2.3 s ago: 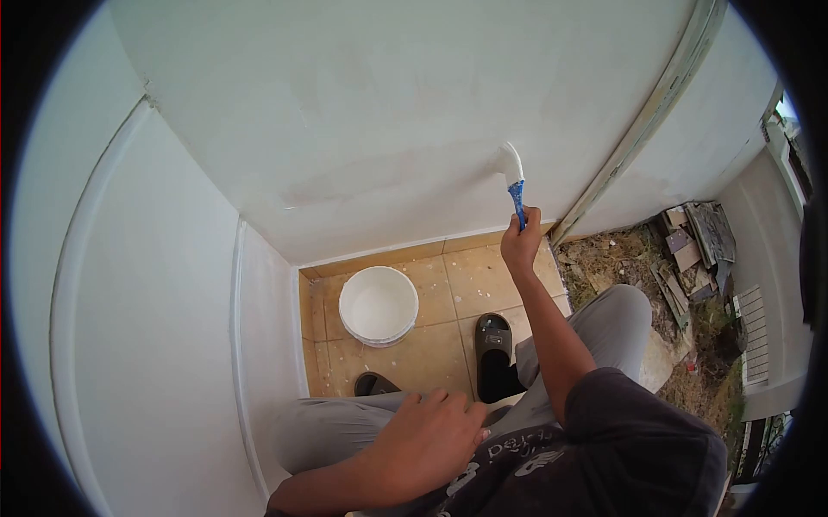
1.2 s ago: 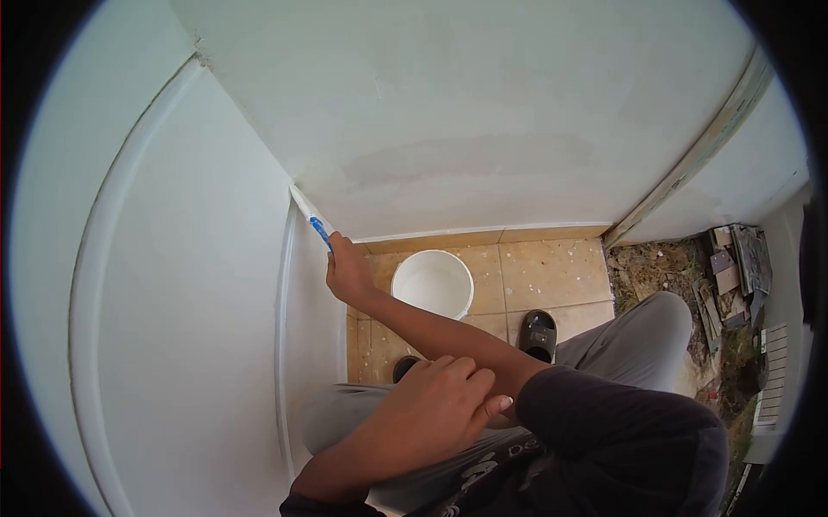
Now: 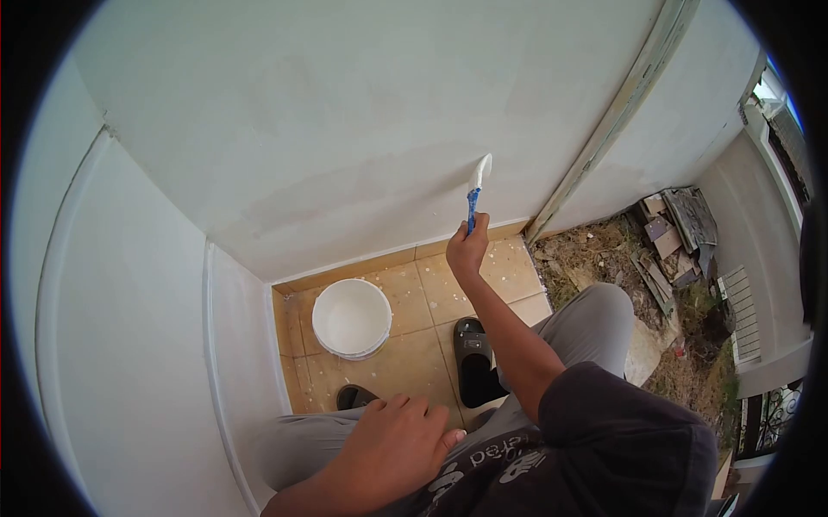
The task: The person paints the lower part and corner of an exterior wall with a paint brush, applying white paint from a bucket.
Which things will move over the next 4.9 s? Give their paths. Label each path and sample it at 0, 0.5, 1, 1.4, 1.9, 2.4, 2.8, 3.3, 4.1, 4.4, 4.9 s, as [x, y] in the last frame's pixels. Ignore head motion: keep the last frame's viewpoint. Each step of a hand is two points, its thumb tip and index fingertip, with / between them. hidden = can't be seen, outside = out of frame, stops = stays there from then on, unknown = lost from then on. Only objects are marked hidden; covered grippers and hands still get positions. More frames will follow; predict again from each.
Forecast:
paint brush with blue handle: [475, 194] [279, 246] [497, 175] [512, 174] [255, 233] [284, 210] [431, 161] [578, 166] [435, 187] [545, 174] [546, 184]
left hand: [460, 436]/[430, 428] [443, 414]/[423, 401] [456, 428]/[433, 415] [471, 428]/[439, 429] [452, 417]/[424, 418] [455, 411]/[426, 413] [456, 411]/[428, 414] [476, 432]/[447, 433] [467, 426]/[442, 422] [466, 424]/[438, 423] [474, 431]/[446, 429]
right hand: [465, 223]/[470, 219] [314, 275]/[312, 266] [503, 205]/[506, 199] [508, 204]/[514, 198] [278, 267]/[279, 257] [313, 225]/[311, 218] [460, 175]/[460, 171] [589, 185]/[591, 185] [461, 211]/[463, 205] [560, 193]/[563, 189] [545, 202]/[551, 201]

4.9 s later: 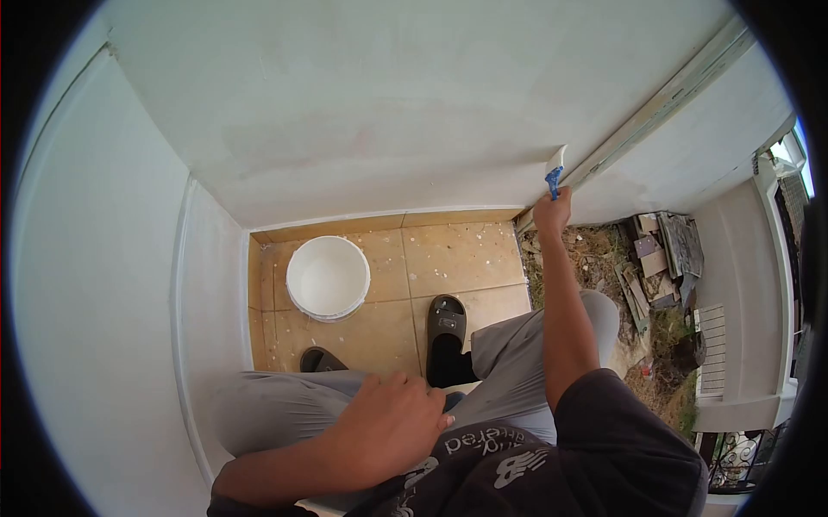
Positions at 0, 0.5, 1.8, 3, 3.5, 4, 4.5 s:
paint brush with blue handle: [554, 176] [333, 175] [523, 212] [332, 264] [372, 261] [377, 259] [381, 243]
left hand: [449, 420]/[418, 413] [458, 415]/[424, 410] [458, 424]/[427, 421] [401, 431]/[388, 427] [419, 428]/[405, 427] stops
right hand: [549, 193]/[555, 194] [328, 217]/[334, 210] [517, 229]/[518, 230] [334, 248]/[341, 249] [399, 240]/[398, 244] [404, 239]/[404, 246] [408, 231]/[402, 239]

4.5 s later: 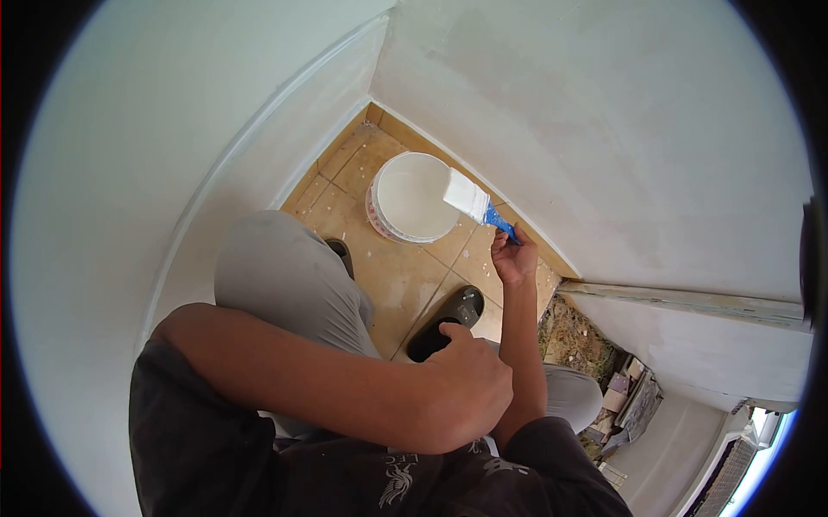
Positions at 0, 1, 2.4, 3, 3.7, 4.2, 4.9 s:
paint brush with blue handle: [489, 212] [489, 212] [564, 212] [623, 300] [560, 224] [589, 267] [578, 261]
left hand: [465, 403]/[452, 393] [460, 405]/[453, 392] [490, 403]/[469, 381] [493, 399]/[478, 378] [500, 386]/[486, 365] [505, 375]/[489, 355] [501, 372]/[484, 354]
right hand: [517, 223]/[508, 224] [523, 222]/[517, 224] [556, 243]/[560, 244] [610, 310]/[611, 315] [535, 247]/[545, 249] [574, 286]/[584, 281] [558, 271]/[562, 272]

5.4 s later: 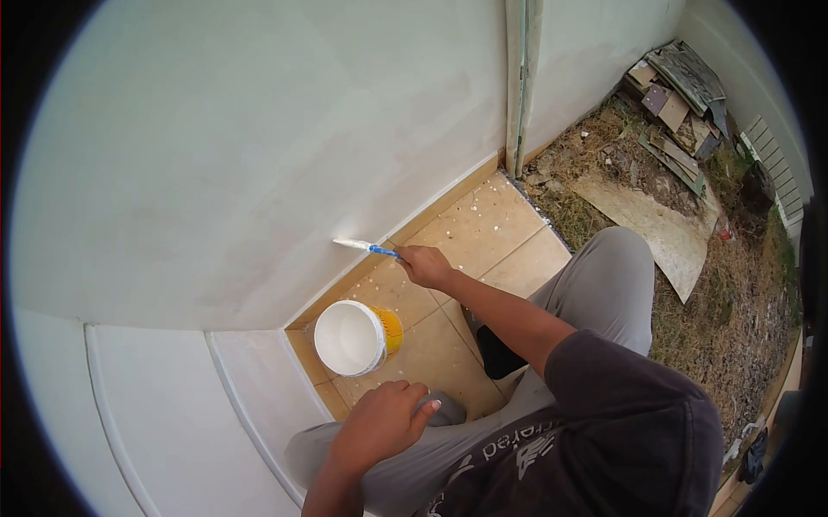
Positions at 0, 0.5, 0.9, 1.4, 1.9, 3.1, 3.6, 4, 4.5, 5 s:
paint brush with blue handle: [373, 248] [479, 172] [509, 158] [399, 240] [446, 195] [434, 202] [321, 342] [339, 343] [349, 343] [356, 312]
left hand: [433, 406]/[421, 400] [417, 411]/[406, 407] [417, 412]/[406, 408] [438, 401]/[426, 397] [429, 398]/[417, 397] [438, 404]/[424, 403] [448, 425]/[431, 428] [422, 465]/[412, 463] [402, 480]/[398, 473] [418, 482]/[414, 478]
right hand: [402, 258]/[401, 253] [489, 195]/[491, 188] [507, 181]/[511, 182] [419, 261]/[418, 255] [466, 211]/[464, 205] [444, 227]/[446, 222] [342, 335]/[336, 326] [330, 334]/[329, 326] [340, 339]/[343, 331] [364, 284]/[364, 286]

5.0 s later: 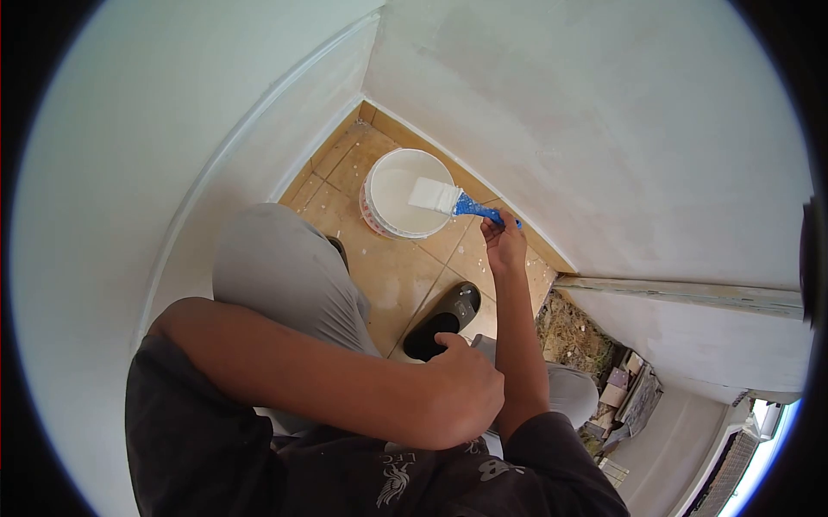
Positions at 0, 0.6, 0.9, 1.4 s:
paint brush with blue handle: [462, 203] [482, 211] [485, 207] [466, 221]
right hand: [503, 211]/[498, 208] [507, 221]/[497, 222] [510, 216]/[499, 218] [503, 229]/[496, 229]

